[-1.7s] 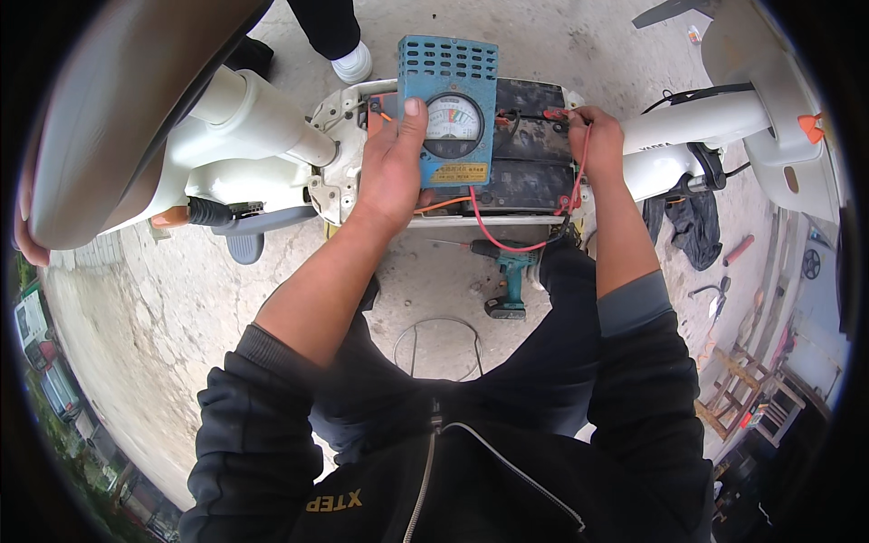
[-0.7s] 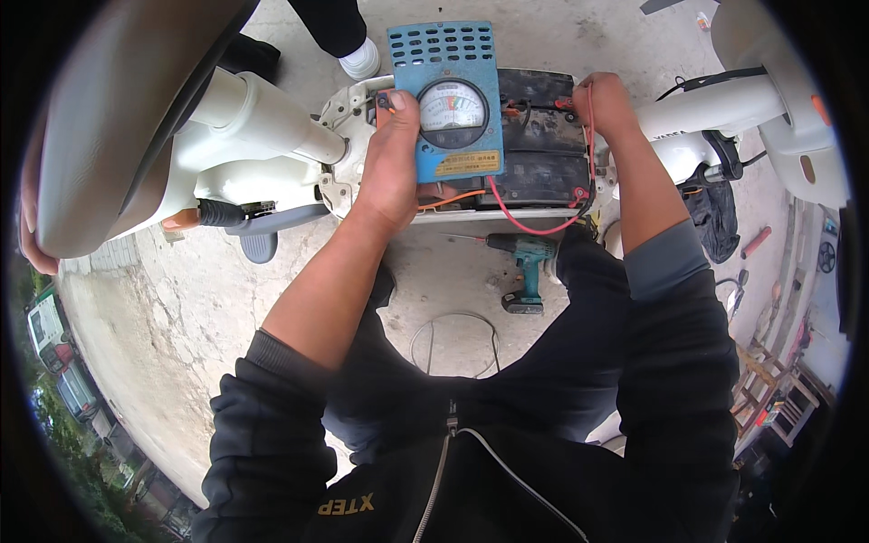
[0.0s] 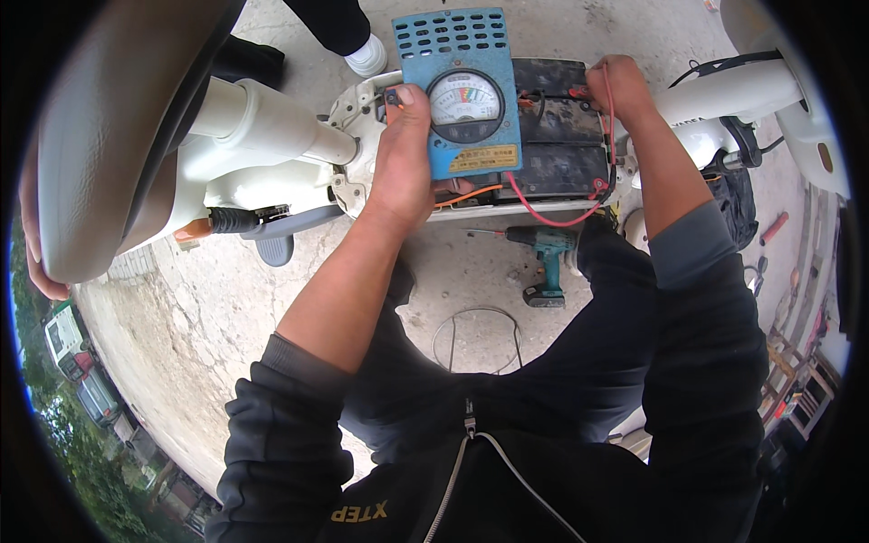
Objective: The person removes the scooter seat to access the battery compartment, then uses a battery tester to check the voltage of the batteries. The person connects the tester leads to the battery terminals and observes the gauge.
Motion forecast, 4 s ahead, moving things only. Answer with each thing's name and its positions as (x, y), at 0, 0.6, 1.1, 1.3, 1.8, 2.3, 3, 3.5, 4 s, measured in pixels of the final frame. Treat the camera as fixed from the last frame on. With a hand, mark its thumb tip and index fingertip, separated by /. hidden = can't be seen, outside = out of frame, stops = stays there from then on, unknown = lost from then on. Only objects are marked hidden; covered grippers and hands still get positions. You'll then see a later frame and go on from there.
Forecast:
blue analog battery tester: (460, 95) (462, 96) (460, 93) (461, 93) (458, 90) (439, 84) (439, 81) (455, 87) (451, 86)
red tester lead with probe: (606, 76) (605, 77) (605, 76) (606, 77) (606, 77) (621, 101) (617, 117) stops
right hand: (590, 74)/(598, 82) (589, 74)/(596, 78) (588, 73)/(595, 78) (587, 73)/(596, 78) (587, 74)/(595, 76) (605, 82)/(606, 89) (599, 97)/(601, 100) stops

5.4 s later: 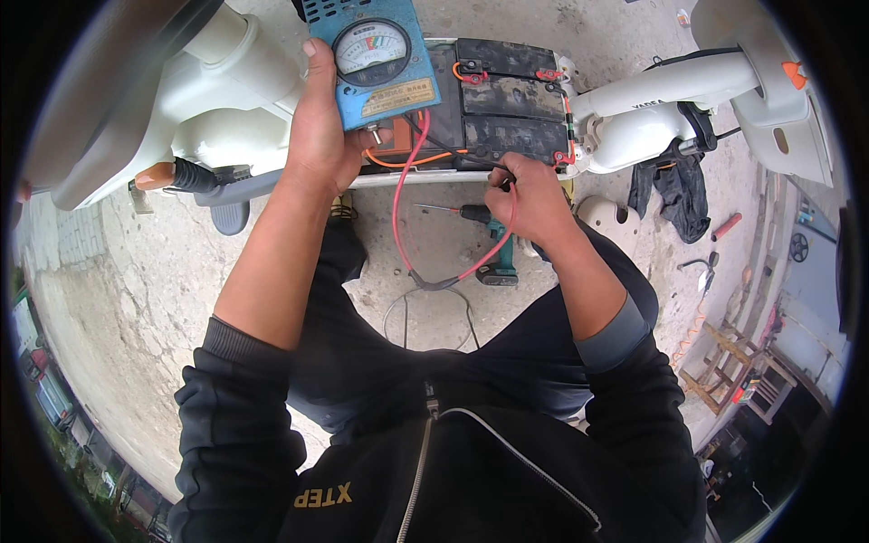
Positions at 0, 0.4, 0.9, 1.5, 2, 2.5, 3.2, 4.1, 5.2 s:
blue analog battery tester: (371, 49) (356, 65) (349, 63) (374, 86) (381, 123) (378, 125) (385, 141) (389, 135) (392, 127)
red tester lead with probe: (513, 194) (495, 196) (490, 189) (519, 192) (508, 200) (514, 204) (531, 170) (530, 169) (613, 160)
black tester lead with clamp: (498, 166) (478, 148) (477, 141) (499, 151) (502, 180) (508, 172) (515, 136) (512, 144) (505, 153)
left hand: (309, 41)/(379, 50) (301, 56)/(370, 64) (296, 55)/(360, 62) (316, 76)/(380, 90) (327, 112)/(381, 124) (327, 116)/(381, 129) (336, 133)/(392, 138) (340, 127)/(394, 134) (345, 120)/(398, 126)
right hand: (494, 187)/(499, 177) (482, 156)/(484, 147) (485, 155)/(490, 151) (503, 156)/(506, 151) (499, 185)/(501, 151) (520, 181)/(522, 161) (497, 139)/(516, 131) (493, 143)/(501, 139) (599, 130)/(594, 148)

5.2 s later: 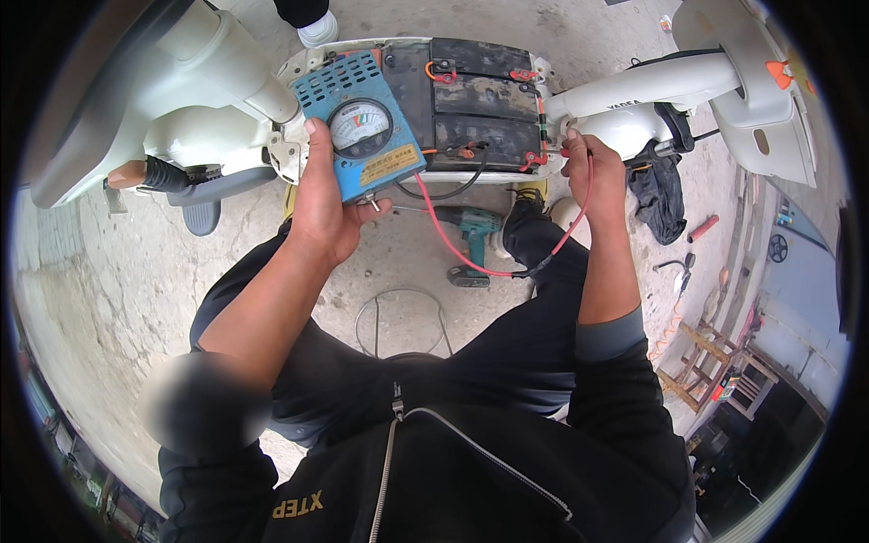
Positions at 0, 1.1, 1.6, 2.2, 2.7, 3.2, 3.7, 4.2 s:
blue analog battery tester: (360, 126) (381, 124) (363, 171) (352, 174) (340, 178) (333, 168) (332, 148) (343, 142)
red tester lead with probe: (587, 160) (567, 164) (572, 128) (406, 36) (413, 87) (392, 36) (371, 48) (371, 50)
left hand: (313, 118)/(367, 125) (328, 116)/(376, 131) (323, 167)/(373, 178) (314, 172)/(364, 180) (306, 180)/(353, 184) (301, 170)/(351, 173) (291, 153)/(349, 155) (300, 146)/(353, 153)
right hand: (573, 130)/(567, 148) (556, 137)/(559, 154) (554, 105)/(558, 125) (370, 40)/(378, 43) (379, 111)/(396, 120) (359, 41)/(366, 43) (348, 47)/(358, 40) (349, 50)/(360, 46)

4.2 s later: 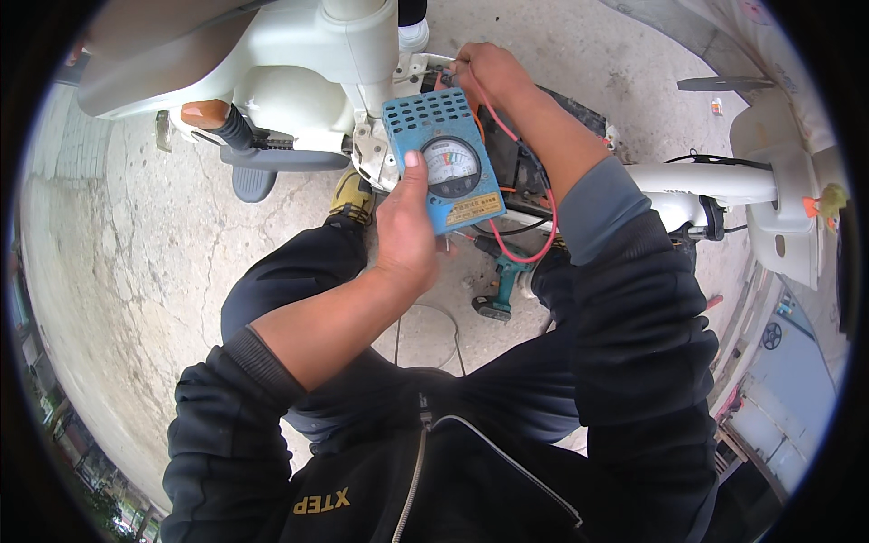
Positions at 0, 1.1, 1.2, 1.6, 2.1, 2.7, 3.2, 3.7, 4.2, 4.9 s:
blue analog battery tester: (445, 160) (423, 169) (421, 167) (419, 165) (418, 165) (414, 165) (414, 164) (415, 160) (421, 160) (440, 146)
red tester lead with probe: (472, 75) (564, 197) (555, 193) (527, 190) (518, 181) (510, 167) (591, 127) (554, 114) (547, 110) (522, 89)
black tester lead with clamp: (536, 202) (545, 181) (530, 173) (499, 173) (493, 172) (485, 167) (497, 173) stops
left hand: (409, 151)/(447, 172) (395, 162)/(431, 181) (392, 160)/(427, 179) (391, 157)/(425, 174) (388, 158)/(427, 175) (386, 157)/(420, 172) (385, 155)/(419, 170) (385, 152)/(420, 168) (391, 152)/(428, 167) (399, 132)/(441, 151)
right hand: (454, 69)/(462, 67) (532, 183)/(548, 188) (521, 177)/(538, 183) (494, 182)/(509, 184) (484, 180)/(500, 183) (477, 171)/(498, 180) (576, 96)/(570, 118) (523, 93)/(525, 93) (518, 91)/(519, 89) (506, 82)/(510, 82)

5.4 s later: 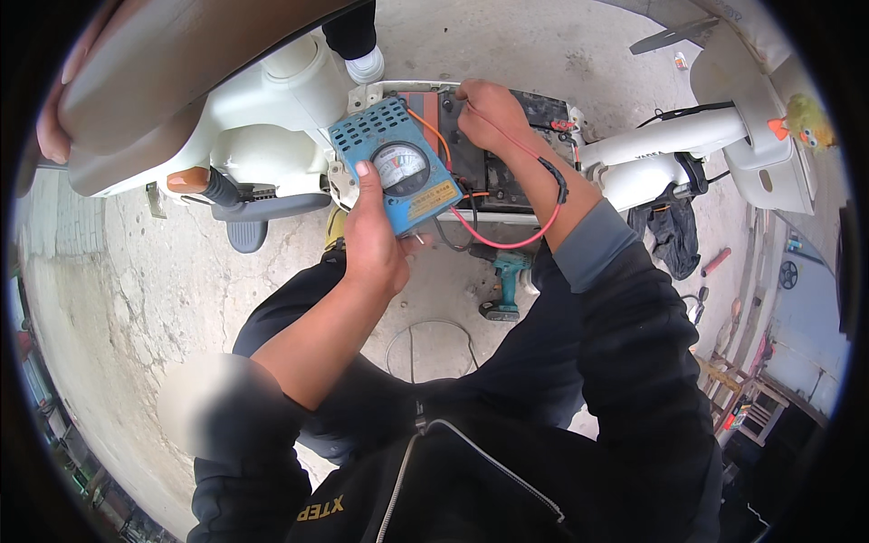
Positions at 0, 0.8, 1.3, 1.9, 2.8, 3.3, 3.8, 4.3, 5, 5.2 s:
blue analog battery tester: (396, 166) (387, 164) (398, 158) (412, 149) (418, 135) (419, 131) (418, 122) (412, 124) (422, 119) (423, 118)
red tester lead with probe: (474, 110) (483, 175) (479, 178) (497, 180) (537, 138) (539, 131) (533, 125) (523, 111) (597, 123) (593, 125)
black tester lead with clamp: (464, 186) (485, 179) (484, 180) (502, 178) (527, 127) (524, 119) (513, 115) stops
left hand: (362, 161)/(405, 172) (354, 156)/(389, 166) (364, 149)/(395, 158) (382, 138)/(411, 149) (391, 124)/(423, 139) (392, 121)/(423, 135) (392, 112)/(426, 125) (388, 113)/(420, 128) (399, 108)/(434, 124) (398, 109)/(435, 126)
right hand: (468, 101)/(464, 95) (449, 183)/(468, 194) (445, 196)/(465, 197) (464, 195)/(482, 191) (509, 133)/(518, 149) (508, 126)/(517, 140) (498, 123)/(511, 141) (484, 124)/(502, 132) (588, 109)/(588, 109) (583, 112)/(581, 110)

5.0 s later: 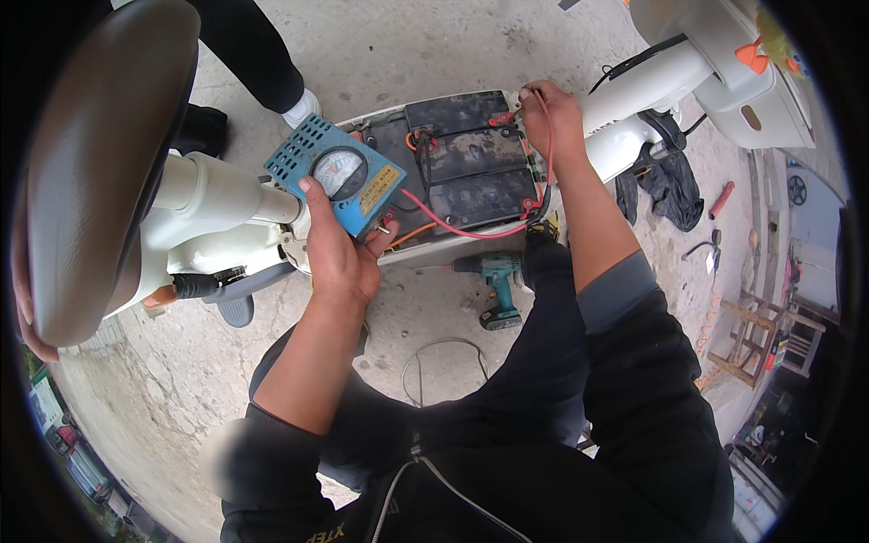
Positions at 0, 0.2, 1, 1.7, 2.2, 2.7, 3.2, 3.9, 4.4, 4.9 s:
blue analog battery tester: (337, 175) (339, 172) (362, 158) (375, 153) (372, 154) (342, 158) (357, 154) (370, 150) (378, 151) (361, 155)
red tester lead with probe: (542, 103) (538, 107) (538, 112) (538, 111) (536, 110) (542, 112) (543, 121) (546, 120) (543, 122) (540, 111)
left hand: (306, 177)/(354, 173) (307, 177)/(357, 174) (311, 162)/(370, 166) (327, 157)/(370, 160) (319, 157)/(378, 166) (297, 162)/(355, 163) (310, 158)/(370, 166) (320, 154)/(374, 161) (325, 151)/(378, 162) (315, 158)/(370, 165)
right hand: (526, 91)/(528, 90) (522, 97)/(521, 94) (525, 100)/(522, 97) (522, 98)/(521, 97) (520, 98)/(520, 96) (526, 99)/(524, 96) (527, 111)/(526, 109) (528, 109)/(528, 106) (527, 112)/(528, 109) (522, 101)/(521, 96)

